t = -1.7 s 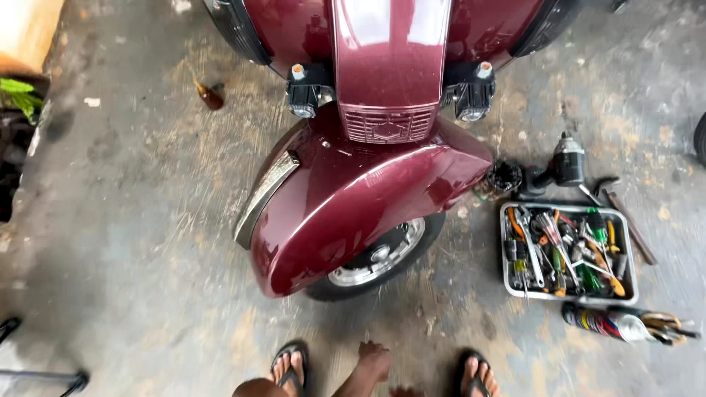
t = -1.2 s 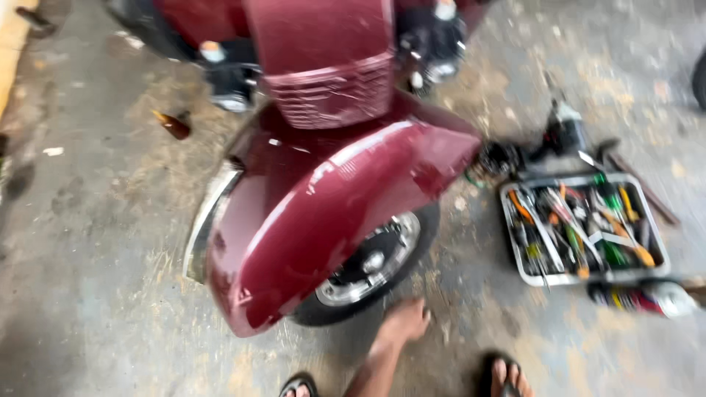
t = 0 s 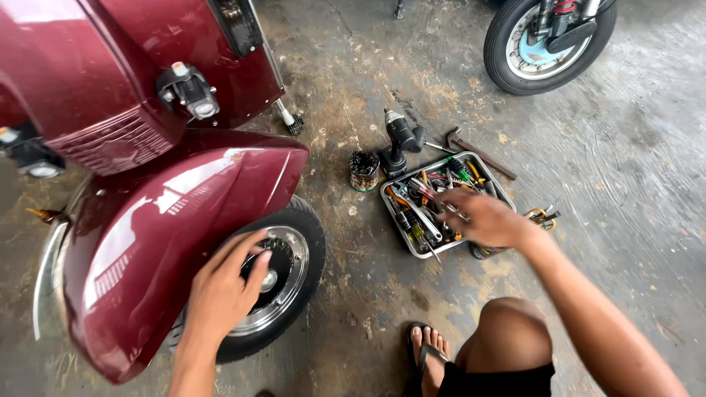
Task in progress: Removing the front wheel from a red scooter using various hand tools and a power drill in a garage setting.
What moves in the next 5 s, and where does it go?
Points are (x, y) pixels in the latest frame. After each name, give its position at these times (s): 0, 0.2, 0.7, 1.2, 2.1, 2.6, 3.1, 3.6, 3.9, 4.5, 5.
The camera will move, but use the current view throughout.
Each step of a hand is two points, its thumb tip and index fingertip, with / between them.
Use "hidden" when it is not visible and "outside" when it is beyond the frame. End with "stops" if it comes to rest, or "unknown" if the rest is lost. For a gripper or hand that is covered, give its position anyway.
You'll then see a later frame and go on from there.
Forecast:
cordless impact driver: (399, 138) (399, 138) (399, 138) (397, 127) (348, 219) stops
red and clear screwdriver handle: (422, 190) (422, 190) (422, 190) (422, 190) (422, 190) (422, 190) (422, 190) (422, 190) (422, 190) (411, 157) (307, 215)
thin metal screwdriver shaft: hidden hidden hidden hidden (448, 206) (448, 206) (448, 206) (427, 209) (411, 212) (367, 219) (266, 267)
left hand: (266, 255)/(265, 231) (223, 244)/(211, 222) (215, 216)/(196, 203) (212, 226)/(189, 209) (210, 228)/(193, 207) (216, 221)/(194, 204) (222, 220)/(197, 199) (279, 199)/(276, 172) (264, 206)/(263, 178) (217, 270)/(213, 248) (254, 274)/(257, 260)
right hand: (445, 214)/(436, 202) (505, 198)/(498, 194) (457, 198)/(457, 196) (393, 138)/(408, 125) (349, 231)/(361, 205) (349, 228)/(360, 200) (357, 218)/(360, 199) (441, 212)/(438, 203) (447, 216)/(451, 214) (376, 178)/(378, 190) (282, 224)/(284, 241)

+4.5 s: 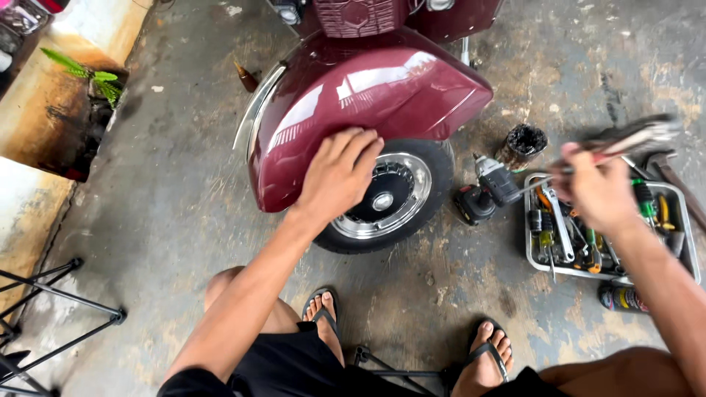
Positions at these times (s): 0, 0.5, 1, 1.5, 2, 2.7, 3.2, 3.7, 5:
orange-handled pliers: (546, 198) (546, 198) (546, 198) (546, 198) (546, 198) (546, 198) (546, 198) (585, 182) (596, 167)
red and clear screwdriver handle: (629, 141) (457, 156) (447, 152) (435, 159) (588, 166) hidden hidden hidden hidden
thin metal screwdriver shaft: (537, 183) (404, 183) (413, 171) (411, 171) (419, 161) (420, 164) (419, 166) hidden (424, 167)
left hand: (371, 161)/(378, 139) (385, 185)/(391, 175) (401, 183)/(406, 182) (404, 181)/(406, 177) (406, 178)/(407, 173) (407, 180)/(406, 175) (408, 181)/(404, 176) (408, 179)/(406, 176) (408, 180)/(409, 175)
right hand: (566, 148)/(561, 161) (433, 153)/(426, 170) (423, 148)/(415, 168) (415, 163)/(436, 158) (561, 161)/(582, 167) (562, 233)/(577, 232) (568, 212)/(577, 220) (565, 205)/(583, 217) (539, 163)/(544, 162)

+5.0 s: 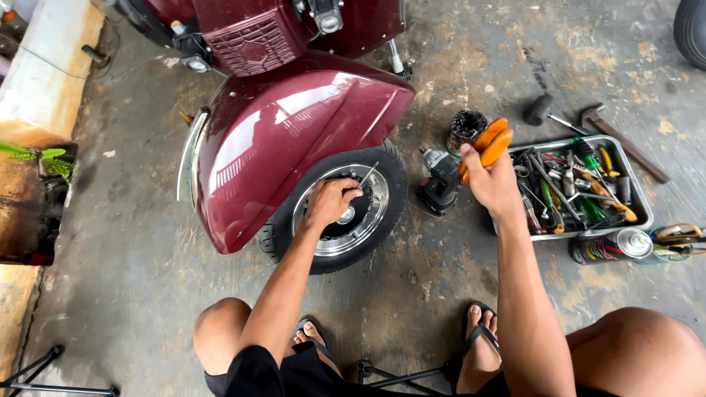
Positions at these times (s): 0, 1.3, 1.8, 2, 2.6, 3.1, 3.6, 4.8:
orange-handled pliers: (487, 147) (432, 192) (409, 187) (410, 185) (410, 181) (420, 172) (407, 176) (419, 172)
thin metal screwdriver shaft: (367, 175) (368, 177) (372, 180) (376, 183) (380, 185) (377, 184) stops
right hand: (463, 149)/(468, 147) (433, 203)/(445, 178) (411, 225)/(414, 175) (412, 214)/(411, 176) (421, 203)/(419, 171) (418, 199)/(418, 170) (416, 200)/(414, 170) (419, 195)/(420, 165)

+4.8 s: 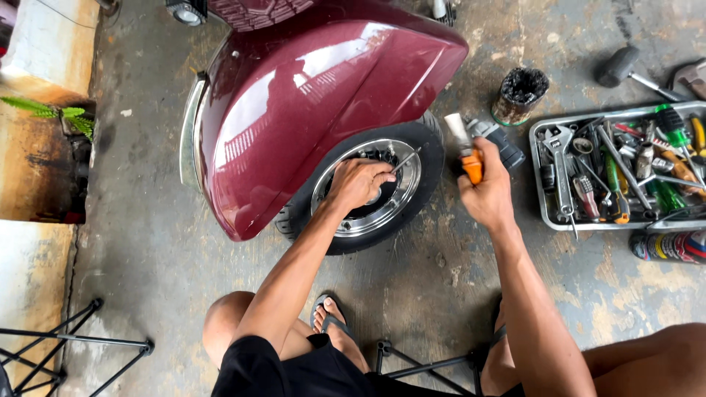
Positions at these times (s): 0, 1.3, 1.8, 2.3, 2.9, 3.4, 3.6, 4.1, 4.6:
orange-handled pliers: (468, 156) (434, 161) (458, 156) (450, 161) (461, 154) (457, 154) (458, 156) (450, 159) (444, 161)
right hand: (461, 180)/(466, 143) (448, 185)/(441, 148) (462, 182)/(461, 143) (457, 185)/(453, 147) (462, 179)/(460, 141) (461, 180)/(461, 141) (461, 181)/(462, 143) (457, 185)/(454, 147) (452, 185)/(447, 146)

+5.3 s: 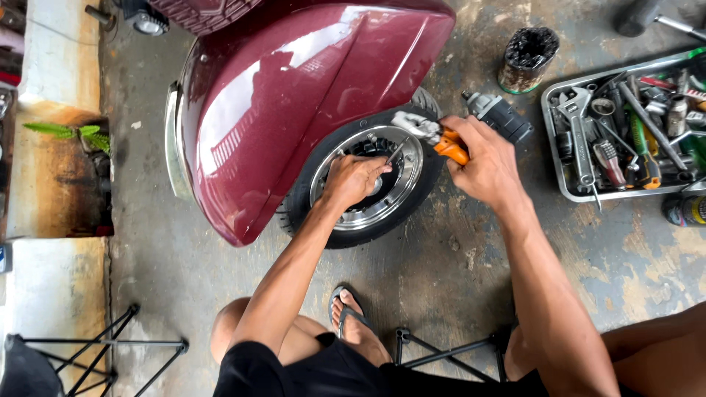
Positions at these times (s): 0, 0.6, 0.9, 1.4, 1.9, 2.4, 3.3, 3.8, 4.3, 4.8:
orange-handled pliers: (439, 138) (451, 184) (478, 217) (495, 230) stops
thin metal screwdriver shaft: (396, 152) (397, 155) (398, 155) (400, 152) (409, 176) (399, 151) (389, 160) (408, 148) (392, 156) (386, 160)
left hand: (384, 173)/(387, 173) (386, 173)/(390, 171) (386, 173)/(390, 169) (387, 175)/(388, 170) (361, 166)/(370, 155) (355, 165)/(362, 157) (381, 174)/(384, 166) (387, 166)/(387, 162) (381, 162)/(381, 160) (380, 166)/(378, 164)
right hand: (453, 164)/(440, 128) (452, 205)/(457, 177) (473, 236)/(490, 220) (396, 160)/(402, 143) (416, 169)/(412, 173) (399, 141)/(401, 142) (395, 154)/(391, 151) (542, 87)/(541, 83) outside outside

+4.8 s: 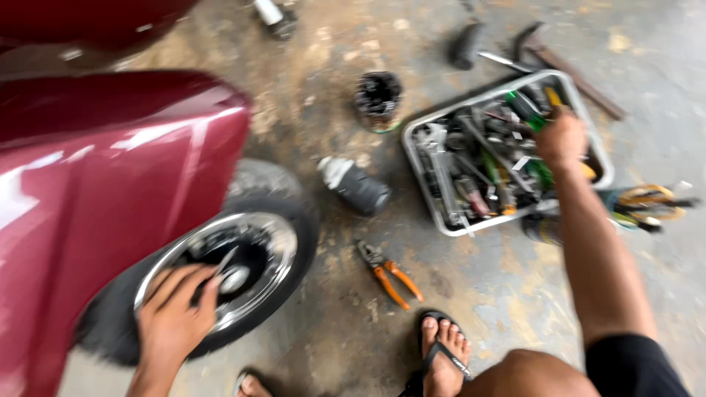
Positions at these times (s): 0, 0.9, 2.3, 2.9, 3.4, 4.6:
orange-handled pliers: (386, 272) (381, 271) (310, 245) (334, 226) (318, 237) (285, 286)
thin metal screwdriver shaft: (225, 261) (230, 270) (277, 248) (288, 235) (290, 240) (259, 274)
left hand: (217, 274)/(216, 268) (206, 299)/(204, 296) (251, 264)/(256, 264) (259, 258)/(263, 258) (259, 261)/(265, 257) (248, 276)/(255, 270)
right hand: (553, 130)/(550, 120) (387, 291)/(395, 262) (296, 242)/(303, 230) (324, 230)/(322, 211) (328, 246)/(319, 218) (269, 277)/(272, 264)

